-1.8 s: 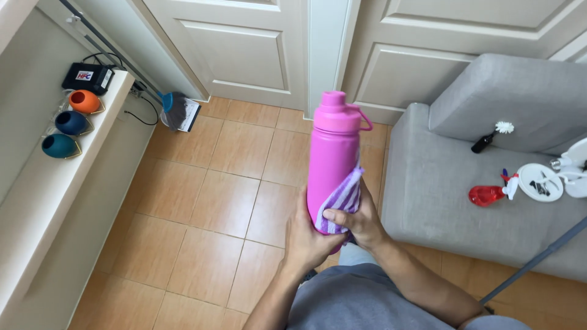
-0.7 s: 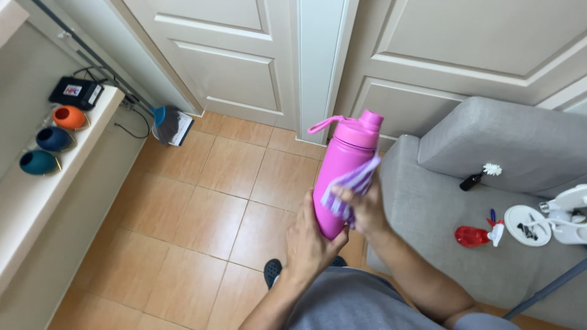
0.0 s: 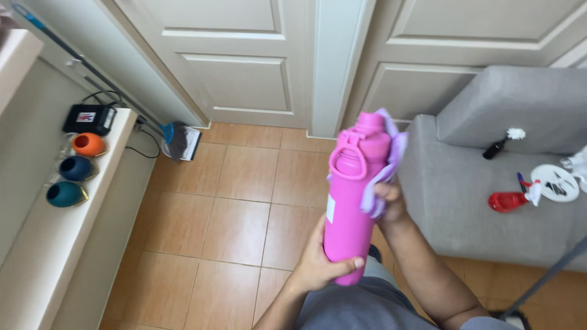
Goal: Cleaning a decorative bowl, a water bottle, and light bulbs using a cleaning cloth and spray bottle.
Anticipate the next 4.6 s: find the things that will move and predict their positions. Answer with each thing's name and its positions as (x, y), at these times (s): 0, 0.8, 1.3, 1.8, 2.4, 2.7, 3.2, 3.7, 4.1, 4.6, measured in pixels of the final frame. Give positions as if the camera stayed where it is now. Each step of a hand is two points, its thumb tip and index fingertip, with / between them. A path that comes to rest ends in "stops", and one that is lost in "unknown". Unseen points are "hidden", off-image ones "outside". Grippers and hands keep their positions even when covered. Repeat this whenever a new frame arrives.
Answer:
pink water bottle: (354, 197) (394, 191) (382, 206) (293, 308) (210, 281) (192, 239) (164, 194) (110, 249) (85, 255) (46, 271)
purple striped cleaning cloth: (385, 170) (421, 176) (421, 241) (335, 310) (204, 264) (195, 218) (148, 158) (90, 197) (89, 256) (75, 265)
left hand: (360, 261)/(348, 211) (408, 254)/(366, 209) (424, 290)/(352, 247) outside (261, 329)/(203, 303) (233, 320)/(220, 260) (215, 235)/(165, 226) (134, 288)/(133, 242) (116, 293)/(92, 275) (68, 320)/(73, 279)
right hand: (374, 190)/(353, 140) (409, 182)/(405, 135) (389, 278)/(395, 196) (313, 307)/(258, 244) (189, 300)/(181, 220) (193, 234)/(153, 190) (137, 187)/(125, 139) (92, 231)/(67, 190) (71, 282)/(71, 234) (64, 293)/(49, 246)

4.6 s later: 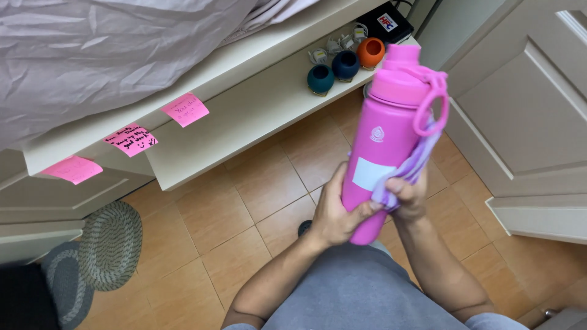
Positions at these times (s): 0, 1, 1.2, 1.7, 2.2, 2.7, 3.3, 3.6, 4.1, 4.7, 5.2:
pink water bottle: (385, 147) (419, 180) (418, 182) (387, 185) (354, 194) (352, 189) (332, 165) (317, 163) (339, 185) (367, 192) (369, 205)
purple striped cleaning cloth: (411, 167) (472, 155) (461, 152) (425, 164) (359, 139) (359, 137) (338, 167) (350, 196) (349, 234) (401, 136) (405, 138)
left hand: (381, 206)/(369, 164) (444, 227)/(406, 189) (436, 230)/(399, 190) (403, 224)/(389, 180) (365, 200)/(352, 182) (359, 222)/(342, 190) (342, 203)/(332, 167) (330, 196)/(317, 163) (351, 214)/(312, 174) (369, 229)/(355, 185) (360, 231)/(374, 205)
right hand: (391, 181)/(391, 126) (453, 187)/(439, 126) (435, 184)/(437, 121) (420, 182)/(404, 143) (357, 141)/(350, 113) (351, 128)/(346, 124) (331, 190)/(329, 172) (343, 222)/(346, 183) (350, 200)/(345, 195) (384, 170)/(399, 120) (403, 173)/(397, 140)

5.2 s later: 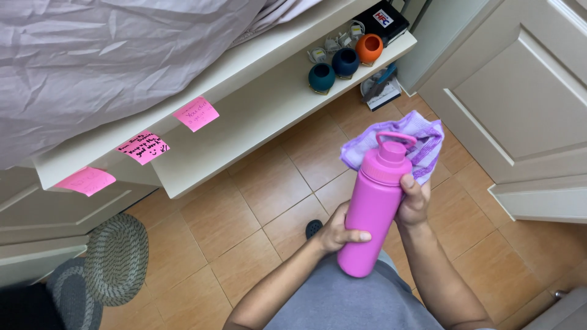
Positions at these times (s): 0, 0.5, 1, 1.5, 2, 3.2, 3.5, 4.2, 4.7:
pink water bottle: (374, 209) (345, 163) (378, 206) (340, 163) (349, 199) (343, 188) (326, 169) (336, 147) (294, 116)
purple striped cleaning cloth: (408, 142) (348, 200) (395, 143) (342, 209) (356, 243) (364, 218) (357, 198) (366, 146) (340, 155)
left hand: (367, 236)/(379, 208) (335, 188)/(347, 163) (373, 219)/(372, 203) (329, 184)/(340, 165) (367, 226)/(340, 178) (358, 211)/(339, 173) (343, 187)/(326, 164) (345, 158)/(332, 142) (298, 130)/(306, 130)
right hand: (408, 179)/(399, 143) (345, 224)/(345, 201) (394, 159)/(390, 142) (340, 233)/(339, 210) (366, 201)/(349, 201) (365, 188)/(345, 186) (365, 201)/(348, 199) (368, 146)/(362, 149) (341, 154)/(337, 155)

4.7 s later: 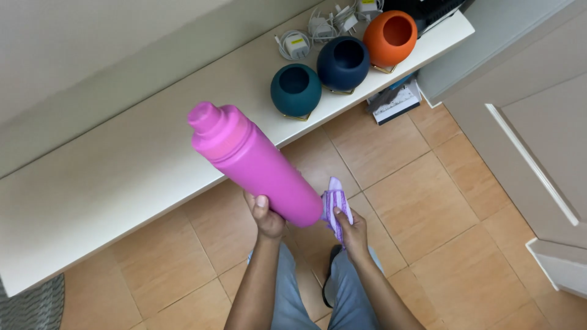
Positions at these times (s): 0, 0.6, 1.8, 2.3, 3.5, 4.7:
pink water bottle: (257, 167) (214, 150) (236, 114) (234, 105) (254, 63) (264, 47)
purple striped cleaning cloth: (336, 208) (316, 184) (313, 206) (311, 207) (312, 210) (302, 212)
left hand: (261, 198)/(278, 189) (205, 152)/(233, 135) (270, 128)/(225, 101) (259, 126)/(223, 98) (279, 86)/(246, 56) (276, 75)/(262, 48)
right hand: (338, 209)/(332, 207) (318, 185)/(314, 189) (315, 198)/(315, 203) (312, 198)/(313, 205) (312, 202)/(314, 209) (308, 211)/(310, 213)

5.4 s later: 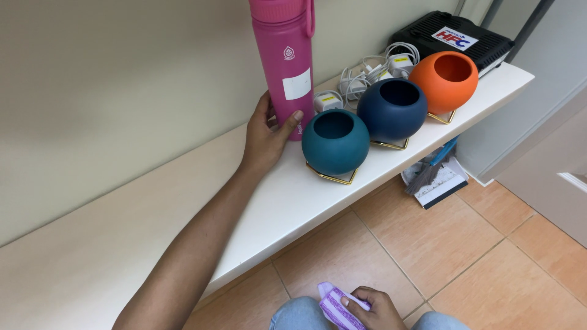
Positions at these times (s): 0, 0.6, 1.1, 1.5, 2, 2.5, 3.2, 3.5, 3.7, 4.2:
purple striped cleaning cloth: (340, 307) (339, 310) (336, 314) (335, 314) (334, 313) (338, 311) (354, 289) (335, 286) (347, 295) (339, 263)
left hand: (302, 113)/(279, 87) (304, 115)/(279, 89) (305, 114)/(280, 90) (294, 111)/(277, 88) (299, 114)/(278, 89) (247, 152)/(215, 122) (349, 297)/(344, 281) (328, 281)/(332, 287) (336, 288)/(339, 290) (298, 271)/(297, 288)
right hand: (344, 302)/(347, 305) (341, 302)/(346, 307) (337, 304)/(343, 312) (337, 305)/(341, 311) (336, 304)/(339, 311) (342, 298)/(341, 308) (373, 270)/(357, 281) (371, 270)/(347, 263) (369, 282)/(349, 262) (370, 237)/(358, 231)

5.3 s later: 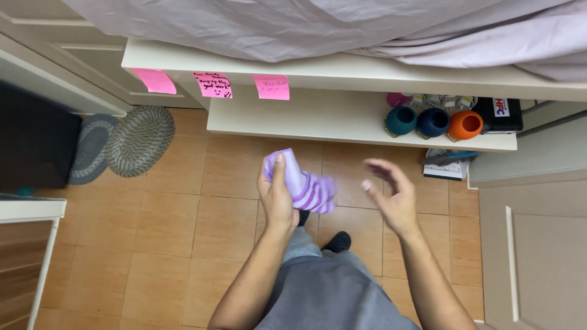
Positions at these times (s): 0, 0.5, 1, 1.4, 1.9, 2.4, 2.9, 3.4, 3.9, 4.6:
purple striped cleaning cloth: (300, 183) (316, 183) (263, 173) (254, 178) (285, 181) (300, 182) (304, 179) (303, 172) (292, 141) (316, 107)
left hand: (278, 157)/(287, 157) (278, 155)/(282, 158) (213, 175)/(238, 169) (207, 180)/(223, 168) (247, 189)/(244, 175) (249, 201)/(242, 190) (258, 190)/(248, 177) (300, 163)/(303, 170) (275, 122)/(275, 124) (305, 107)/(310, 84)
right hand: (365, 180)/(372, 160) (357, 177)/(362, 180) (323, 146)/(325, 141) (297, 171)/(295, 162) (323, 179)/(319, 175) (334, 153)/(329, 152) (344, 153)/(342, 151) (295, 181)/(293, 173) (326, 158)/(322, 150) (333, 121)/(334, 109)

